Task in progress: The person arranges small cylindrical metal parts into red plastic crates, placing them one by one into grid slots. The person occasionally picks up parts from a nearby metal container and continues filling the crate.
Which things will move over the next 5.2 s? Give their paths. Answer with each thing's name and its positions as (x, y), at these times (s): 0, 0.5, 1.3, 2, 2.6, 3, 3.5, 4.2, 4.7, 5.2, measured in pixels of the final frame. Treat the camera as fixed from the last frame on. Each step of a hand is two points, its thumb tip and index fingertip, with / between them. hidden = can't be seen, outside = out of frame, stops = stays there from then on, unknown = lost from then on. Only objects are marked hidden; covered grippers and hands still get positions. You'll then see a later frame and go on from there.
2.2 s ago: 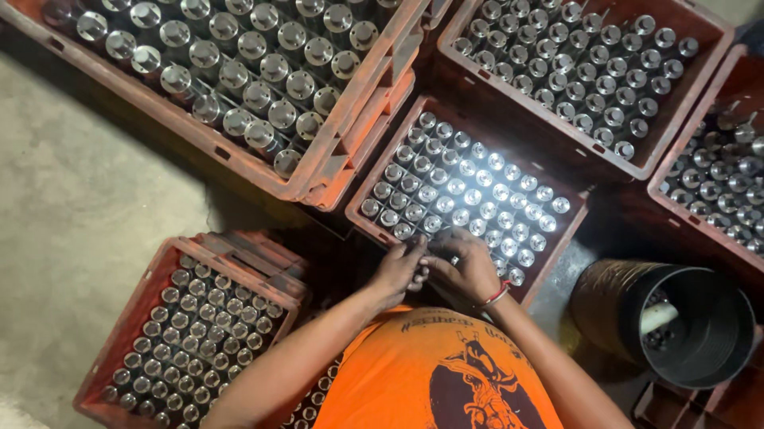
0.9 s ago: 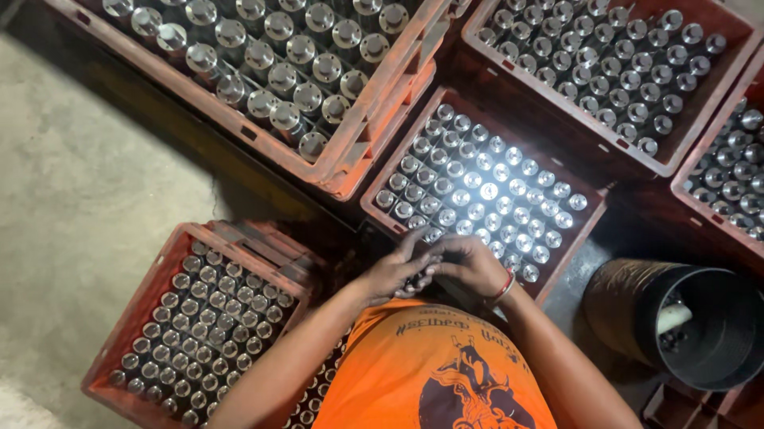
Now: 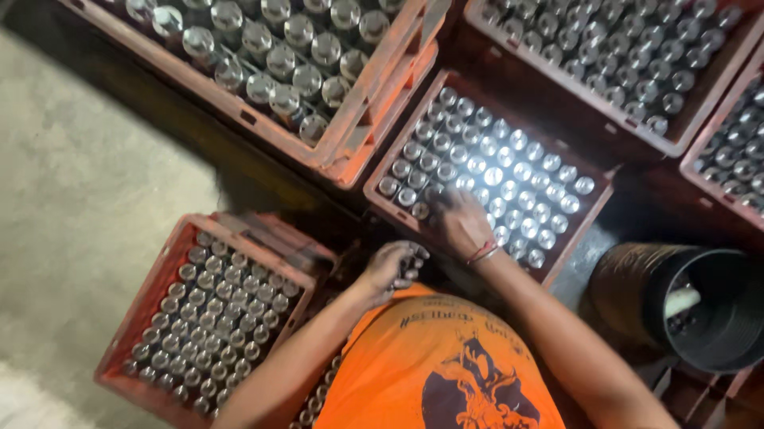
handful of small dark metal parts: (408, 267) (415, 252) (404, 235) (414, 277) (421, 230) (419, 238) (418, 262) (438, 247) (425, 252) (437, 235)
left hand: (412, 250)/(422, 255) (419, 228)/(417, 231) (415, 238)/(408, 224) (419, 273)/(426, 268) (435, 229)/(427, 218) (427, 227)/(426, 223) (423, 245)/(435, 244) (443, 213)/(458, 228) (430, 227)/(436, 234) (441, 231)/(443, 226)
right hand: (425, 220)/(429, 195) (424, 242)/(423, 233) (424, 230)/(421, 219) (489, 134)/(498, 125) (446, 225)/(450, 209) (479, 170)/(474, 163) (481, 151)/(486, 151) (449, 232)/(446, 219) (467, 176)/(468, 169) (449, 227)/(449, 224)

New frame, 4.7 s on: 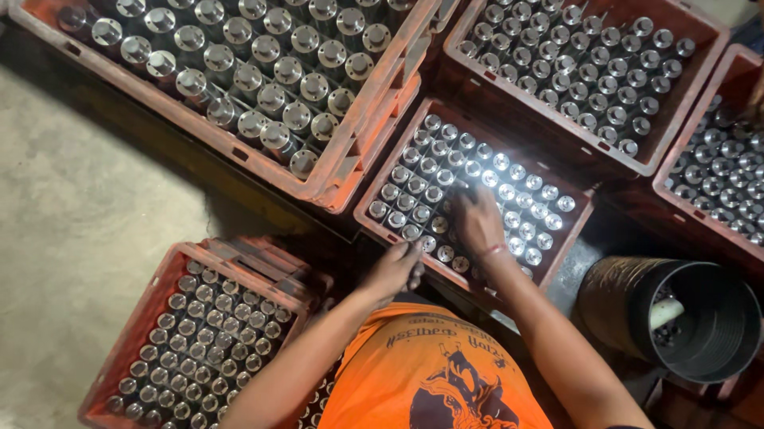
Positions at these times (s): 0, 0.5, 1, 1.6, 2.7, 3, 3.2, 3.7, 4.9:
handful of small dark metal parts: (415, 272) (427, 255) hidden hidden (408, 294) (417, 301) (408, 297) (399, 303) (409, 296)
left hand: (419, 247)/(426, 253) (431, 251)/(432, 245) (392, 312)/(399, 312) (405, 287)/(398, 256) (413, 278)/(416, 271) (424, 283)/(432, 246) (416, 276)/(427, 267) (401, 283)/(406, 285) (411, 273)/(417, 283)
right hand: (453, 196)/(454, 190) (438, 247)/(437, 243) (453, 216)/(450, 214) (429, 241)/(430, 231) (430, 261)/(431, 236) (428, 294)/(420, 285) (434, 261)/(431, 251) (420, 248)/(430, 248) (472, 233)/(464, 212)

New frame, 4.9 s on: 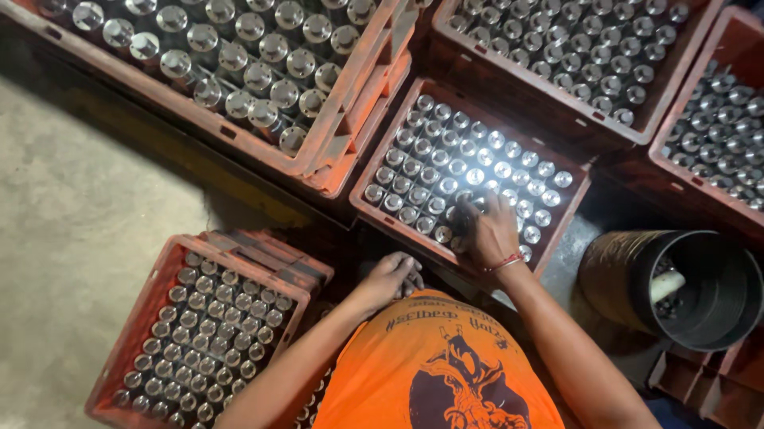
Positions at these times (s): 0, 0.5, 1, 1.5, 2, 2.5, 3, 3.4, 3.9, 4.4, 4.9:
handful of small dark metal parts: (409, 282) (430, 268) (420, 271) (420, 275) (404, 287) (425, 258) (410, 271) (424, 239) (433, 228) (422, 217) (427, 207)
left hand: (411, 260)/(417, 269) (433, 243)/(435, 248) (427, 255)/(428, 253) (430, 258)/(423, 255) (409, 275)/(412, 270) (428, 262)/(430, 254) (408, 272)/(418, 270) (434, 238)/(437, 231) (436, 237)/(439, 224) (432, 215)/(435, 211) (437, 214)/(437, 212)
right hand: (470, 216)/(461, 195) (448, 252)/(446, 242) (443, 242)/(446, 221) (443, 247)/(439, 236) (444, 258)/(440, 241) (442, 259)/(439, 250) (471, 188)/(471, 177) (463, 205)/(474, 193) (493, 180)/(493, 179) (485, 198)/(484, 186) (480, 210)/(484, 194)

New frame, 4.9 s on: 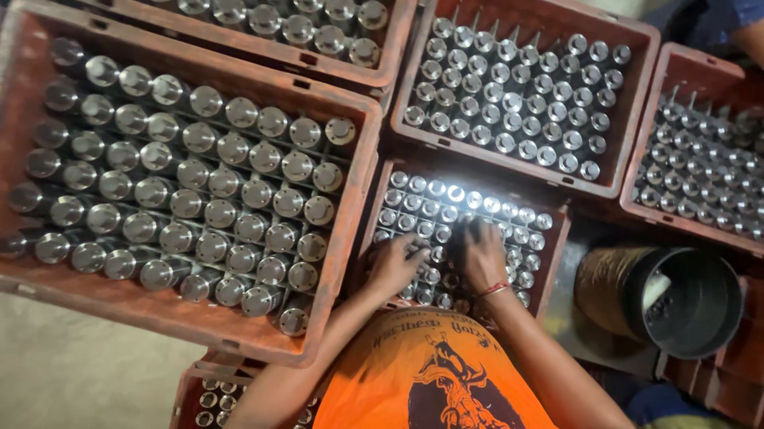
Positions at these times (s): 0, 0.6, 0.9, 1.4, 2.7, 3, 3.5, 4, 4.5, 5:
handful of small dark metal parts: (414, 249) (435, 247) hidden hidden hidden hidden hidden (504, 298) (444, 307) hidden
left hand: (426, 255)/(425, 252) (440, 240)/(437, 226) (444, 239)/(439, 222) (434, 258)/(427, 244) (592, 293)/(583, 285) (632, 286)/(619, 276) (672, 303)/(654, 297) (523, 307)/(506, 307) (458, 310)/(448, 311) (445, 251)/(450, 262)
right hand: (466, 240)/(465, 223) (445, 245)/(446, 242) (478, 202)/(480, 190) (459, 205)/(465, 193) (645, 295)/(649, 278) (648, 285)/(653, 272) (668, 289)/(660, 282) (554, 263)/(549, 263) (474, 200)/(479, 187) (479, 228)/(482, 209)

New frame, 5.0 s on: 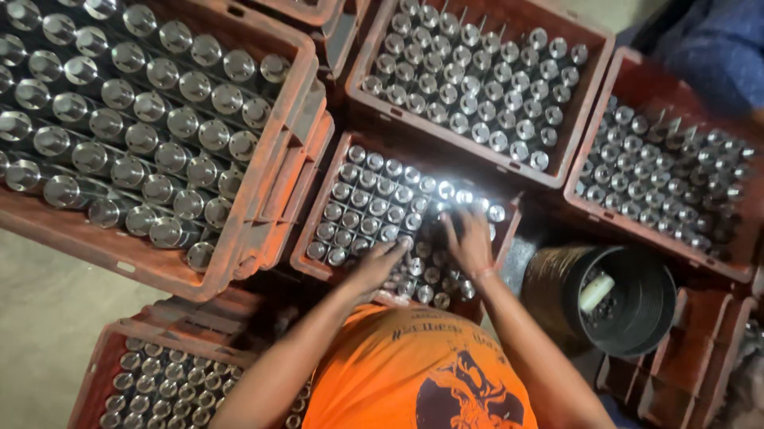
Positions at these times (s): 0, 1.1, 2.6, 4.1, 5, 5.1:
handful of small dark metal parts: hidden hidden (400, 295) (392, 305) (385, 304) (382, 305)
left hand: (407, 242)/(412, 254) (415, 263)/(416, 273) (417, 288)/(416, 294) (395, 278)/(404, 287) (388, 283)/(397, 289) (388, 283)/(398, 290)
right hand: (442, 222)/(446, 203) (444, 235)/(436, 214) (433, 243)/(439, 231) (414, 241)/(412, 226) (413, 273)/(411, 258) (413, 282)/(412, 263)

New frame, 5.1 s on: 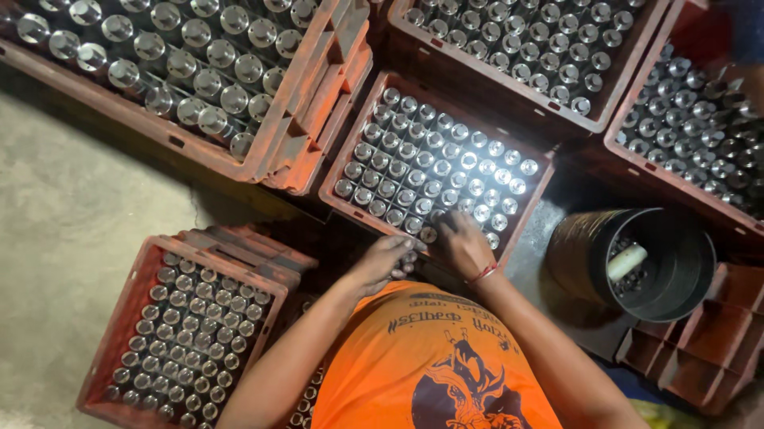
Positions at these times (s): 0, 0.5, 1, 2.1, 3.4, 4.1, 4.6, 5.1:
handful of small dark metal parts: (403, 263) (410, 257) (415, 291) (416, 271) (435, 255) (437, 215) (443, 216) (442, 209)
left hand: (412, 243)/(421, 251) (416, 238)/(429, 239) (430, 273)/(427, 288) (422, 250)/(429, 247) (452, 244)/(457, 249) (453, 208)/(453, 211) (458, 210)/(452, 208) (449, 194)/(454, 198)
right hand: (437, 242)/(438, 223) (444, 233)/(439, 216) (430, 287)/(429, 273) (426, 261)/(421, 246) (491, 182)/(490, 169) (492, 213)/(488, 180) (461, 214)/(460, 207) (505, 168)/(510, 161)

